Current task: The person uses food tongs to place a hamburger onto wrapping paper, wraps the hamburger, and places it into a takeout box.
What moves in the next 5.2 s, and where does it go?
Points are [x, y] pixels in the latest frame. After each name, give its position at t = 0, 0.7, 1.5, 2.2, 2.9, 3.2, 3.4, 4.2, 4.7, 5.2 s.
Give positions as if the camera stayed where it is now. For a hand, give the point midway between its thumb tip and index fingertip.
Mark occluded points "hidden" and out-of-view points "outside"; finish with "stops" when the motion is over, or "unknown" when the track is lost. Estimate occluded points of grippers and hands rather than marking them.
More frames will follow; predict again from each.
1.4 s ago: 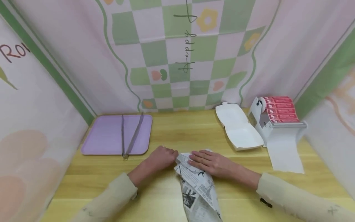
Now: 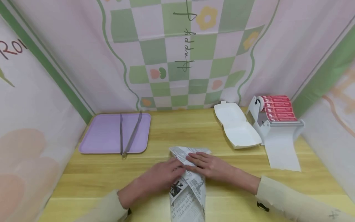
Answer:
hamburger wrapped in newsprint paper: [187, 179] [188, 179] [185, 180] [184, 182] [193, 182] [201, 174] [202, 170] [189, 165] [188, 161] [189, 161]
left hand: [188, 169] [180, 151] [188, 149] [196, 152] [192, 168] [200, 170] [199, 173] [199, 177] stops
right hand: [199, 165] [198, 170] [195, 172] [195, 173] [201, 169] [206, 168] [206, 169] [209, 138] [198, 136] [199, 134]

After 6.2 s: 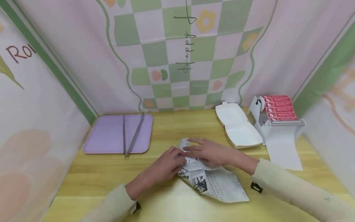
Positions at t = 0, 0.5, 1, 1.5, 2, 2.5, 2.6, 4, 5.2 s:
hamburger wrapped in newsprint paper: [202, 173] [198, 177] [191, 173] [190, 171] [190, 165] [189, 164] [188, 165] [191, 168] [191, 164]
left hand: [192, 165] [193, 164] [188, 160] [189, 170] [189, 168] [187, 171] [186, 176] [188, 173] [189, 174]
right hand: [198, 156] [199, 158] [202, 160] [201, 169] [203, 166] [205, 170] [206, 173] [211, 174] [213, 178]

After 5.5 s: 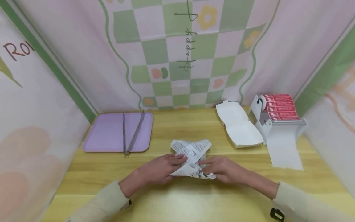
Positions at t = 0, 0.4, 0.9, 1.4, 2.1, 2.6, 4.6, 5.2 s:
hamburger wrapped in newsprint paper: [191, 160] [191, 158] [192, 161] [193, 159] [194, 154] stops
left hand: [190, 170] [191, 169] [192, 169] [194, 169] [191, 156] [190, 149] [205, 152] [198, 155]
right hand: [213, 173] [214, 175] [221, 177] [216, 174] [217, 153] [217, 151] [216, 164] [217, 166]

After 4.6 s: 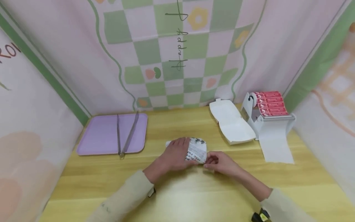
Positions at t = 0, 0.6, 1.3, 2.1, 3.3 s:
hamburger wrapped in newsprint paper: [189, 151] [188, 152] [189, 152] [181, 152] [177, 153]
left hand: [199, 150] [193, 154] [193, 154] [192, 154] [187, 153]
right hand: [211, 161] [212, 163] [211, 153] [207, 138] [297, 138]

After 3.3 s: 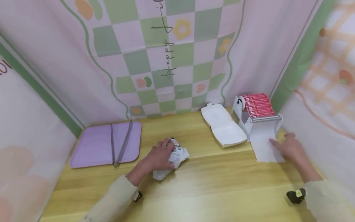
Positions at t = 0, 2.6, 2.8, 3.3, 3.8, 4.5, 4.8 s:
red sticker label: hidden [290, 117] [241, 133] [196, 147] [181, 146] [177, 153] [177, 150]
left hand: [181, 158] [182, 158] [182, 157] [179, 151] [178, 146] stops
right hand: [285, 137] [312, 117] [259, 130] [211, 144] [190, 151] [184, 154] [181, 158]

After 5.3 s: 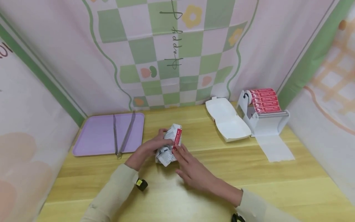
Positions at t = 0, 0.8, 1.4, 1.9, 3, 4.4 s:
hamburger wrapped in newsprint paper: [169, 146] [168, 149] [169, 152] [169, 152] [195, 148] [195, 149]
white clamshell takeout box: [227, 119] [227, 119] [227, 119] [226, 119] [192, 135] [193, 136]
red sticker label: [177, 139] [175, 147] [177, 159] [177, 159] [200, 159] [196, 162]
left hand: [178, 136] [180, 139] [182, 149] [181, 150] [208, 149] [209, 154]
right hand: [182, 160] [184, 174] [198, 156] [245, 124] [215, 144] [203, 111]

